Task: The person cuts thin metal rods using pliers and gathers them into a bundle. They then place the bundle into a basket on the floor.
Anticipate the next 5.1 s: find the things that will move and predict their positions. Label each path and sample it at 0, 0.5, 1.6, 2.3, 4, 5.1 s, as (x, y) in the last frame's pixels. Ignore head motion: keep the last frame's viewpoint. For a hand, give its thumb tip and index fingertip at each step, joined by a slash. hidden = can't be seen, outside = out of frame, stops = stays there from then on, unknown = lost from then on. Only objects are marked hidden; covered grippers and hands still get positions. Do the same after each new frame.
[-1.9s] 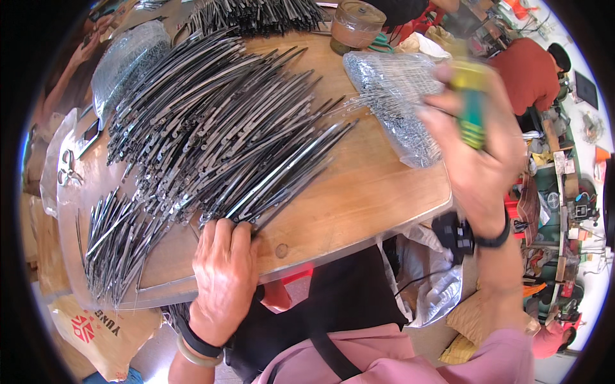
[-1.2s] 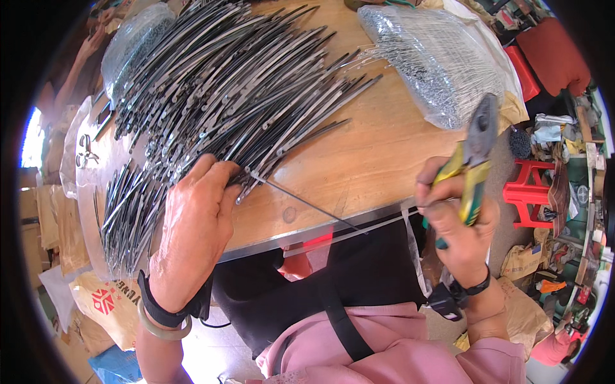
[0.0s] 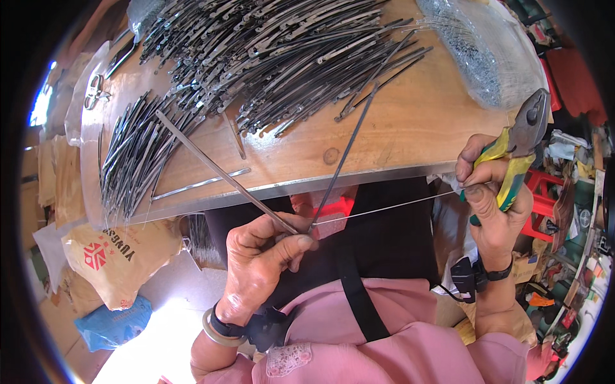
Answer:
yellow-green handled pliers: (514, 152) (423, 160) (364, 210) (403, 222) (543, 129) (442, 169)
hinged dark metal rod: (298, 226) (313, 225) (300, 242) (340, 237) (202, 181) (202, 181)
hinged dark metal rod: hidden hidden hidden hidden (338, 112) (339, 224)
thin silver looped wire: (386, 207) (366, 218) (333, 252) hidden hidden hidden
thin silver looped wire: hidden hidden hidden hidden (454, 129) (386, 223)
left hand: (308, 240)/(308, 228) (323, 246)/(326, 242) (311, 251)/(334, 227) (333, 232)/(330, 226) (322, 125)/(321, 118) (346, 247)/(345, 239)
right hand: (464, 194)/(469, 177) (386, 211)/(393, 201) (401, 230)/(396, 210) (398, 253)/(393, 231) (512, 143)/(511, 137) (412, 219)/(418, 204)

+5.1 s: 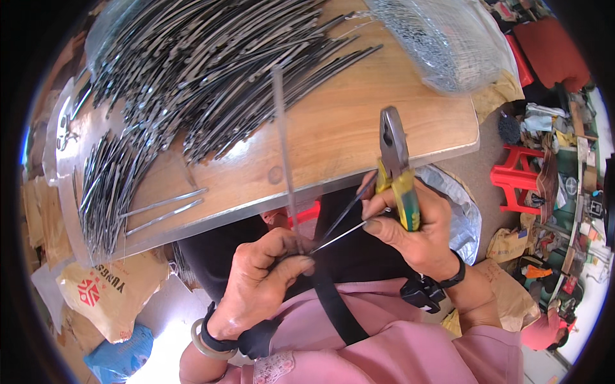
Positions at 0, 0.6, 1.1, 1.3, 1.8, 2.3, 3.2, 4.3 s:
yellow-green handled pliers: (396, 171) (374, 210) (341, 213) (336, 212) (311, 249) (354, 237) (327, 7) (518, 117)
hinged dark metal rod: (298, 240) (298, 241) (299, 240) (299, 241) (305, 238) (290, 257) (152, 193) hidden
thin silver looped wire: (341, 235) (340, 246) (323, 247) (322, 248) (283, 302) hidden hidden hidden
left hand: (308, 261)/(306, 253) (304, 266)/(305, 261) (302, 269)/(300, 267) (300, 272)/(299, 269) (307, 269)/(314, 255) (283, 253)/(288, 247) (121, 234)/(108, 219) (231, 138)/(231, 125)
right hand: (368, 229)/(373, 212) (376, 236)/(373, 224) (383, 237)/(375, 215) (379, 236)/(370, 212) (359, 254)/(346, 241) (357, 274)/(353, 247) (368, 34)/(364, 21) (489, 137)/(484, 128)

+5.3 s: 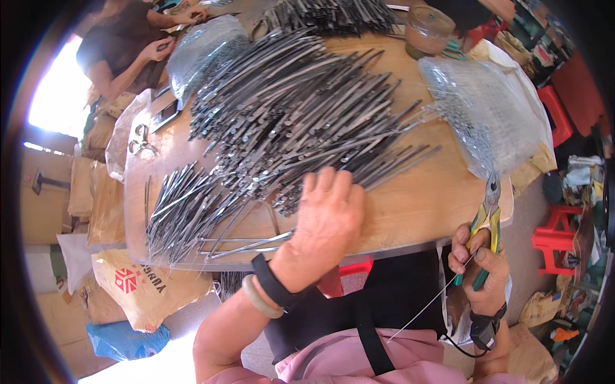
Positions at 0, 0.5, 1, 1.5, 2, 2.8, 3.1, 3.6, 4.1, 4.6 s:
yellow-green handled pliers: (486, 221) (503, 232) (526, 229) (531, 238) (430, 267) (379, 304) (433, 284) (394, 295) (417, 215) hidden
hinged dark metal rod: hidden (373, 244) (337, 263) (350, 285) (355, 291) (362, 282) (352, 288) (359, 297) (239, 267) hidden
thin silver looped wire: (425, 307) (421, 293) (425, 296) (421, 285) (394, 298) (344, 338) hidden hidden hidden hidden
left hand: (353, 208)/(350, 203) (330, 295)/(336, 265) (356, 315)/(369, 293) (361, 304)/(365, 293) (356, 316)/(362, 308) (364, 319)/(373, 299) (357, 294)/(365, 296) (354, 297)/(356, 290) (227, 274)/(223, 259) (232, 258)/(215, 226)
right hand: (480, 254)/(475, 249) (487, 268)/(481, 258) (498, 272)/(494, 257) (485, 276)/(489, 258) (438, 292)/(443, 276) (414, 314)/(406, 298) (418, 301)/(423, 286) (402, 321)/(400, 300) (409, 256)/(414, 228) (345, 245)/(326, 228)

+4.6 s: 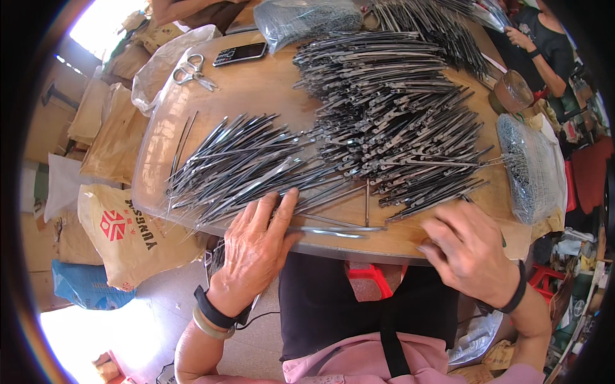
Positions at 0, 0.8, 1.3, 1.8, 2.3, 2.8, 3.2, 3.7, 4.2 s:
bundle of thin metal rods with wires: (240, 168) (229, 182) (232, 191) (228, 189) (234, 263) (224, 130) (232, 133) (257, 138) (254, 133)
left hand: (291, 236)/(291, 194) (265, 218)/(255, 196) (262, 225)/(265, 201) (236, 228)/(225, 213) (223, 284)/(235, 252) (287, 175)/(238, 115) (287, 150)/(254, 124) (305, 187)/(225, 112) (293, 161)/(258, 131)
right hand: (433, 247)/(436, 227) (186, 157)/(193, 113) (186, 187)/(188, 158) (262, 202)/(225, 159) (241, 262)/(224, 247) (244, 182)/(229, 120) (273, 183)/(260, 122) (271, 212)/(260, 144) (273, 208)/(259, 157)

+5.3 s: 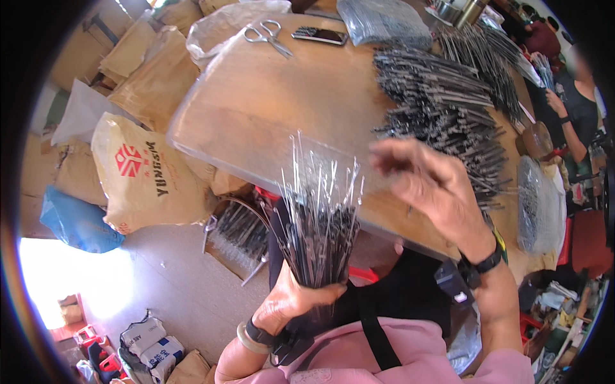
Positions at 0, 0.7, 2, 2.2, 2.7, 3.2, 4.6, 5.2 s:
bundle of thin metal rods with wires: (317, 245) (341, 294) (335, 290) (330, 294) (336, 302) (335, 298) (335, 288) (256, 235)
few hinged metal rods with wires: hidden hidden (513, 180) (460, 243) (423, 257) (404, 241) (419, 169) (439, 264)
pair of hinged metal rods with wires: hidden hidden hidden hidden (335, 245) (327, 242) (319, 177) (366, 323)
left hand: (344, 289)/(343, 261) (348, 347)/(366, 300) (346, 338)/(355, 303) (341, 345)/(355, 304) (345, 351)/(358, 312) (340, 353)/(357, 313) (345, 325)/(355, 297) (265, 264)/(289, 231)
right hand: (382, 202)/(370, 165) (345, 206)/(341, 214) (568, 69)/(513, 37) (387, 182)/(383, 175) (333, 241)/(340, 238) (329, 210)/(334, 216) (403, 65)/(390, 60) (392, 218)/(383, 205)

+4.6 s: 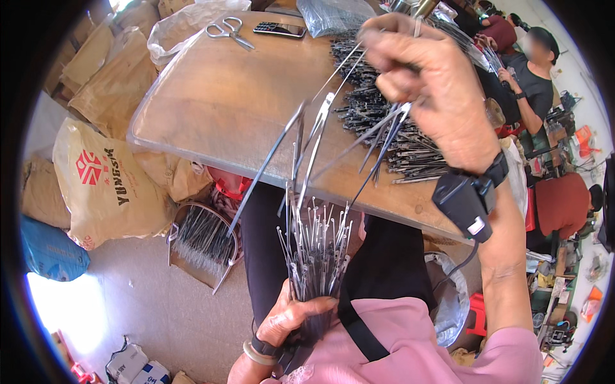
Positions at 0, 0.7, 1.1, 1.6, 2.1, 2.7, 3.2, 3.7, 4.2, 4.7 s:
bundle of thin metal rods with wires: (315, 269) (230, 217) (270, 208) (252, 216) (267, 216) (274, 232) (253, 213) (249, 218) (249, 209) (238, 191)
few hinged metal rods with wires: (384, 134) (419, 215) (380, 158) (335, 151) (326, 161) (326, 161) (308, 147) hidden hidden hidden
pair of hinged metal rods with wires: (303, 130) (375, 260) (306, 189) (284, 160) (286, 155) (286, 155) (288, 163) hidden hidden hidden
left hand: (334, 305)/(336, 275) (243, 244)/(262, 211) (287, 225)/(303, 208) (267, 236)/(276, 222) (297, 233)/(296, 211) (301, 252)/(302, 234) (270, 209)/(276, 199) (266, 222)/(270, 199) (272, 221)/(273, 204) (276, 203)/(269, 174)
right hand: (371, 37)/(359, 36) (386, 134)/(370, 137) (321, 93)/(322, 96) (281, 86)/(284, 91) (248, 110)/(266, 104) (300, 59)/(309, 77) (288, 149)/(311, 116) (282, 217)/(271, 195) (293, 223)/(280, 193) (295, 227)/(284, 159)

